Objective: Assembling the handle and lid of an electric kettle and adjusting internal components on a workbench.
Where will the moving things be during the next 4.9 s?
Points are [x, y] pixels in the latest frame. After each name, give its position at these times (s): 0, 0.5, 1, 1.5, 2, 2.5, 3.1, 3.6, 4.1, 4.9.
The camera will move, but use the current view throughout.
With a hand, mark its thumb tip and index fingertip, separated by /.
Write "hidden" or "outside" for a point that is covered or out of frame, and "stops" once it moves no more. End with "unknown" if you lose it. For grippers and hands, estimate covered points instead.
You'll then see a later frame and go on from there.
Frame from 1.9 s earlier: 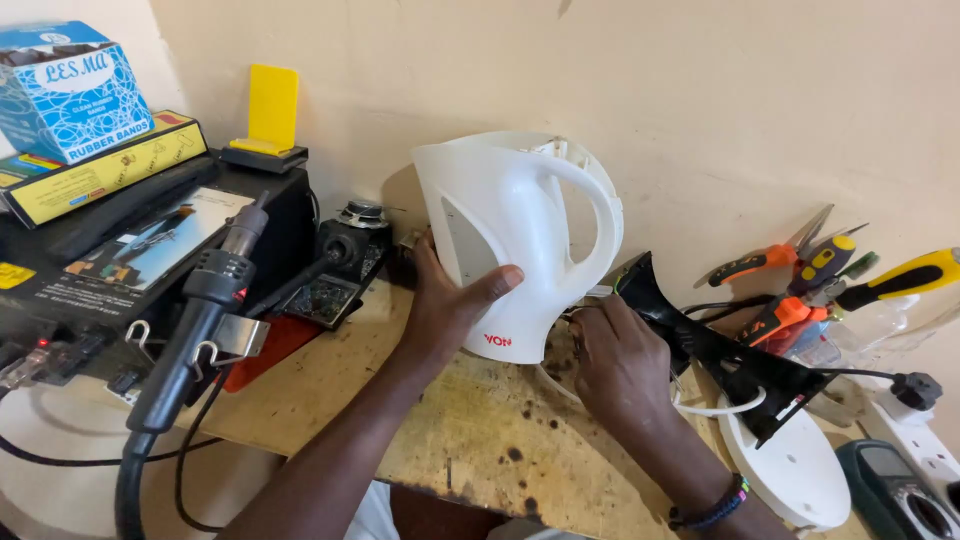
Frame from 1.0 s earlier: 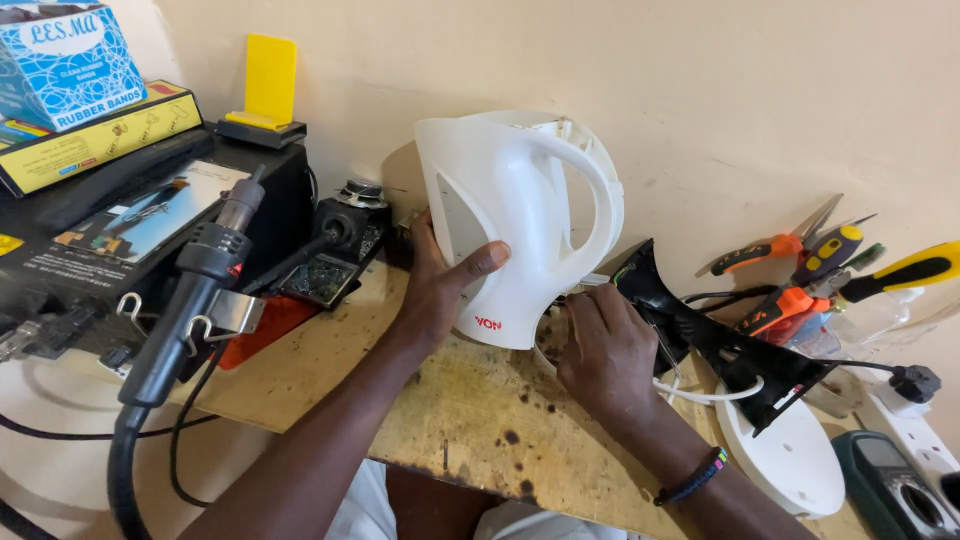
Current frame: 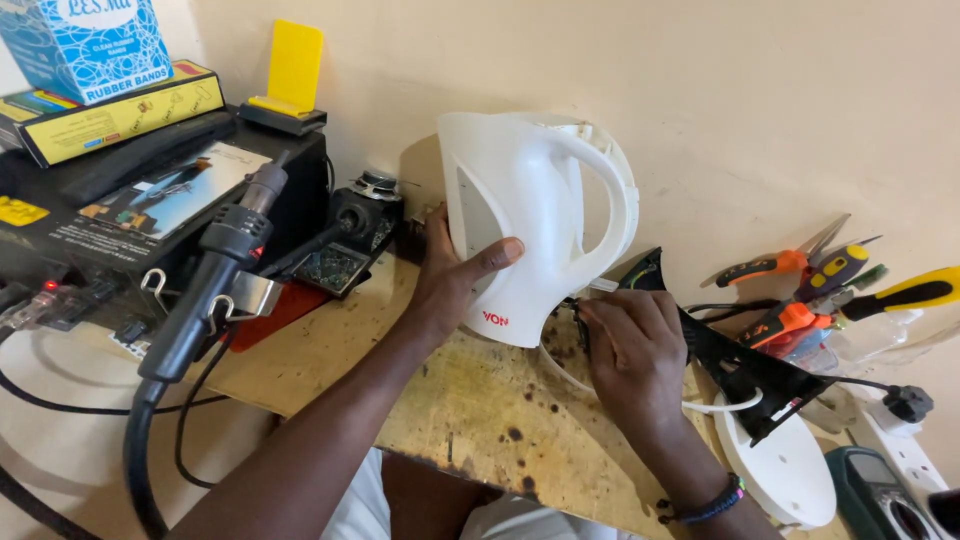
left hand: [530, 246]/[468, 203] [533, 246]/[467, 202] [532, 246]/[467, 205] [528, 249]/[469, 205] [504, 246]/[466, 212] [533, 238]/[465, 219] [543, 236]/[473, 219] [541, 236]/[471, 219] [536, 237]/[474, 218] [531, 231]/[470, 217]

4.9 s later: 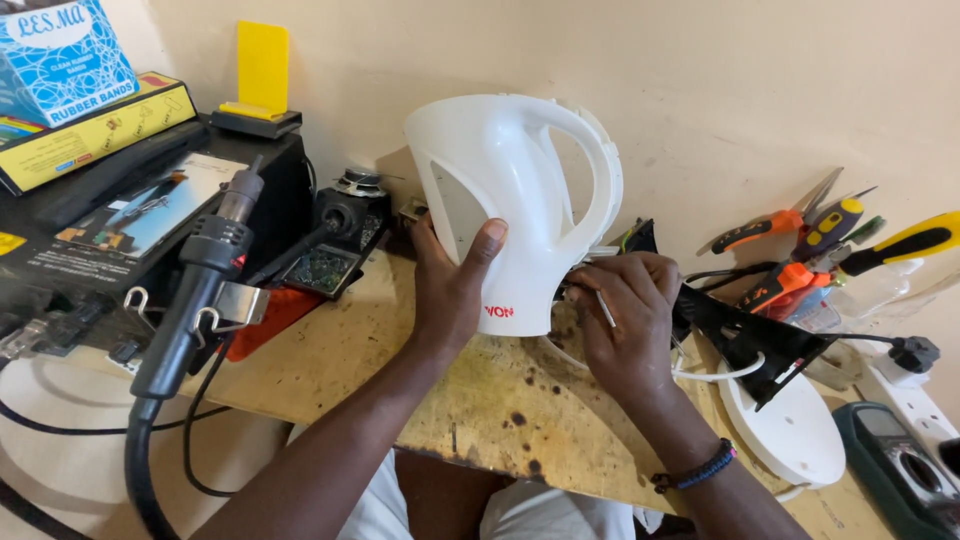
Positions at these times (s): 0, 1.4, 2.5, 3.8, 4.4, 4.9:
left hand: [510, 219]/[452, 211] [502, 232]/[460, 194] [507, 229]/[435, 180] [501, 227]/[442, 184] [501, 224]/[448, 183] [499, 231]/[457, 187]
right hand: [570, 281]/[568, 274] [554, 294]/[552, 287] [570, 281]/[563, 276] [562, 282]/[555, 276] [558, 286]/[552, 280] [608, 279]/[600, 267]

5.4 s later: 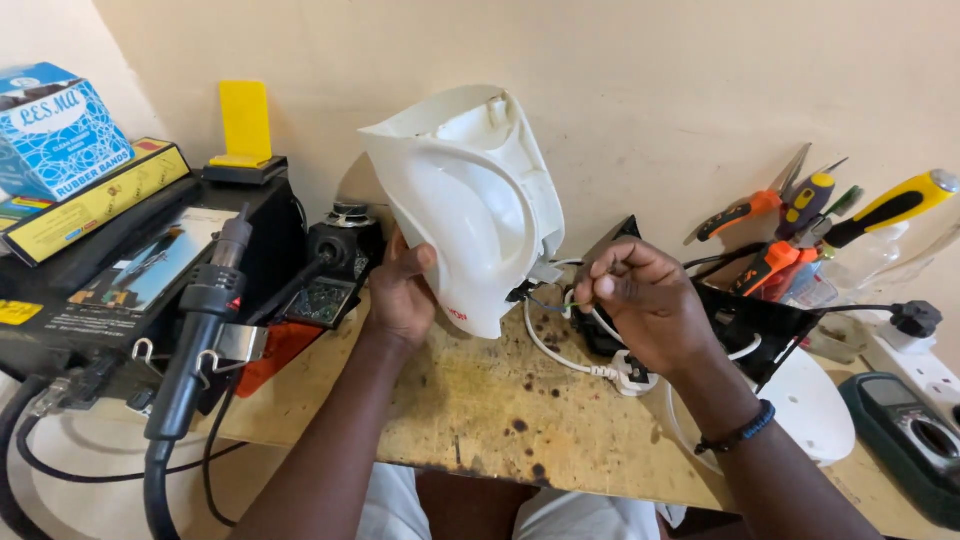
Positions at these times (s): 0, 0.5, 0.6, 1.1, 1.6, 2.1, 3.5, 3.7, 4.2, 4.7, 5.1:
white electric kettle body: [471, 210] [464, 212] [471, 210] [487, 223] [471, 224] [483, 221] [504, 227] stops
thin metal tweezers: [659, 319] [659, 319] [659, 319] [659, 319] [659, 319] [659, 319] [659, 319] [672, 333] [671, 258] [683, 242] [670, 257]
tiny metal screw: hidden hidden hidden [608, 257] [591, 286] [588, 276] [627, 299] [627, 300] [624, 304] [622, 309] [616, 310]
left hand: [435, 248]/[425, 194] [424, 250]/[433, 200] [425, 253]/[438, 206] [454, 252]/[449, 202] [431, 258]/[451, 207] [442, 266]/[452, 199] [614, 312]/[620, 288] [620, 313]/[626, 305] [611, 325]/[630, 299] [609, 321]/[619, 304] [613, 310]/[619, 298]
right hand: [600, 278]/[596, 276] [564, 343]/[562, 340] [573, 325]/[570, 319] [599, 268]/[591, 261] [579, 295]/[569, 296] [585, 286]/[573, 285] [635, 297]/[629, 279] [656, 313]/[656, 301] [662, 266]/[650, 259] [651, 272]/[656, 249] [633, 290]/[642, 267]

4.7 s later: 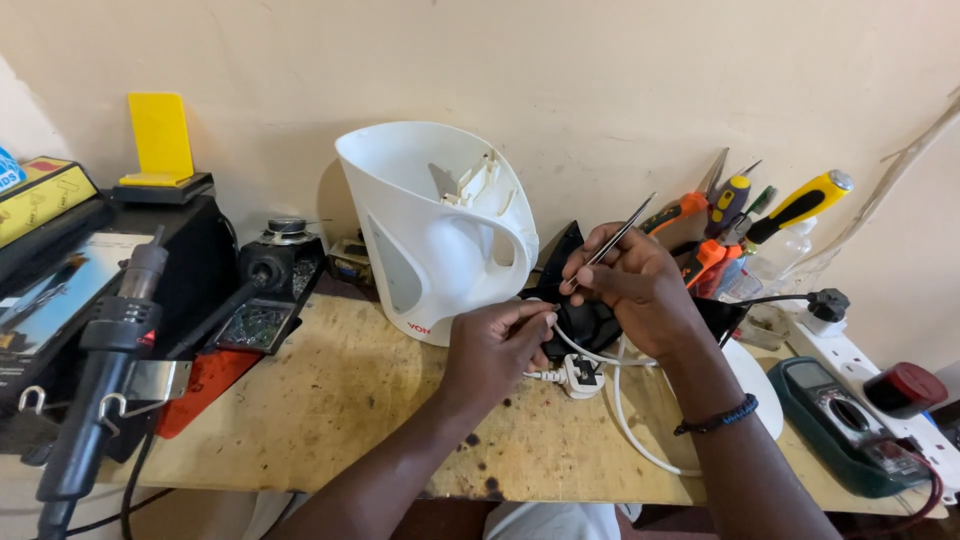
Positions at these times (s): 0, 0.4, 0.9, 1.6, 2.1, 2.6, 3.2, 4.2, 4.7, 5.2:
thin metal tweezers: [612, 240] [600, 255] [598, 255] [596, 258] [600, 273] [597, 275] [593, 266] [591, 273] [605, 258] [601, 262]
tiny metal screw: [557, 307] [552, 309] [551, 306] [549, 306] [547, 306] [541, 302] [540, 302] [528, 301] [543, 297] [539, 300]
left hand: [545, 320]/[554, 303] [548, 309]/[553, 297] [548, 314]/[552, 302] [545, 306]/[551, 299] [538, 311]/[547, 309] [535, 312]/[544, 315] [534, 311]/[543, 307] [528, 311]/[535, 308] [535, 309]/[539, 304] [534, 308]/[540, 302]
right hand: [583, 270]/[587, 248] [568, 288]/[574, 266] [566, 291]/[571, 268] [560, 294]/[569, 272] [560, 298]/[572, 283] [552, 299]/[565, 288] [556, 283]/[560, 278] [547, 293]/[556, 281] [568, 286]/[575, 258] [565, 290]/[577, 269]

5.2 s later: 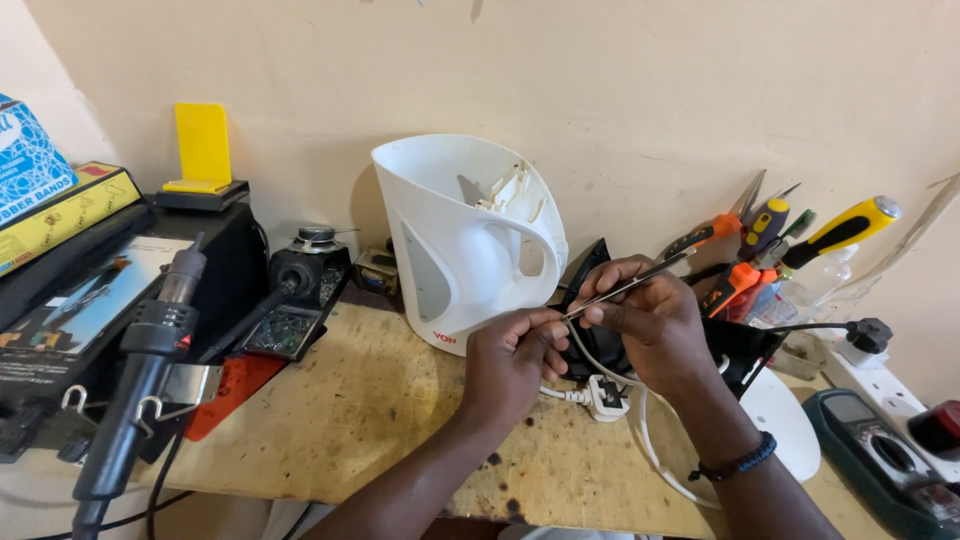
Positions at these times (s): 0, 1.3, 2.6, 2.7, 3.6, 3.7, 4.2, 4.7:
thin metal tweezers: [629, 282] [621, 291] [607, 299] [606, 301] [621, 288] [631, 280] [624, 281] [622, 290]
tiny metal screw: [564, 318] [560, 318] [534, 308] [534, 310] [552, 309] stops
left hand: [558, 325]/[564, 320] [554, 328]/[559, 317] [533, 318]/[540, 314] [532, 318]/[539, 312] [546, 317]/[553, 306] stops
right hand: [590, 308]/[603, 288] [595, 306]/[593, 293] [570, 311]/[566, 295] [567, 313]/[565, 298] [582, 303]/[583, 288] [596, 291]/[600, 278] [586, 299]/[587, 285] [574, 304]/[574, 293]

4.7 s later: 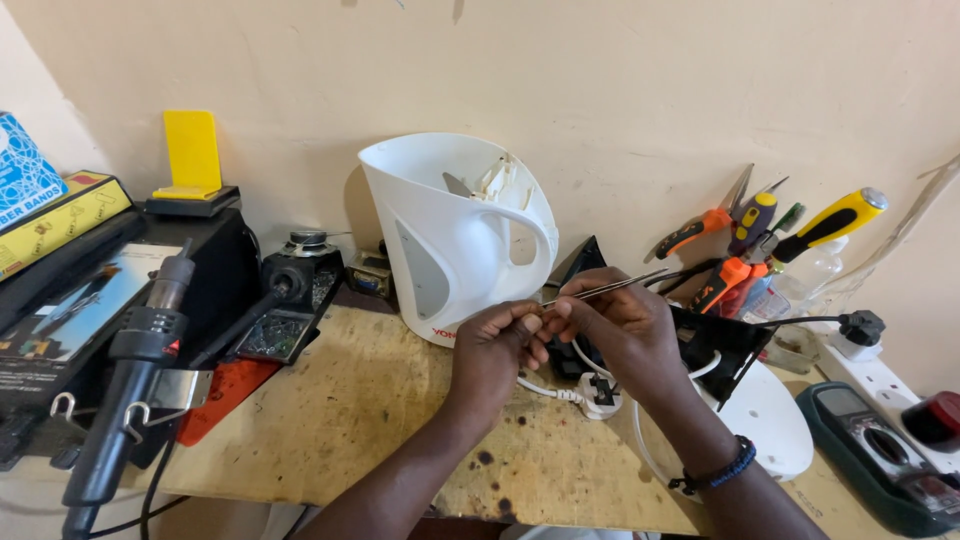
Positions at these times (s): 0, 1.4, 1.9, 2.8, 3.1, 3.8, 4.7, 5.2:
thin metal tweezers: [607, 288] [610, 283] [610, 290] [595, 302] [636, 271] [610, 289] [587, 295] hidden
tiny metal screw: [543, 307] [544, 306] [541, 303] [543, 306] [565, 289] [547, 304] hidden hidden
left hand: [537, 316]/[547, 311] [538, 318]/[544, 305] [538, 312]/[544, 305] [549, 327]/[556, 323] [540, 320]/[553, 312] [539, 320]/[552, 310] [552, 330]/[554, 316] [549, 327]/[550, 315]
right hand: [561, 303]/[561, 293] [572, 295]/[565, 291] [563, 300]/[561, 288] [557, 298]/[551, 290] [591, 284]/[593, 273] [564, 304]/[566, 294] [594, 299]/[588, 285] [544, 334]/[539, 324]

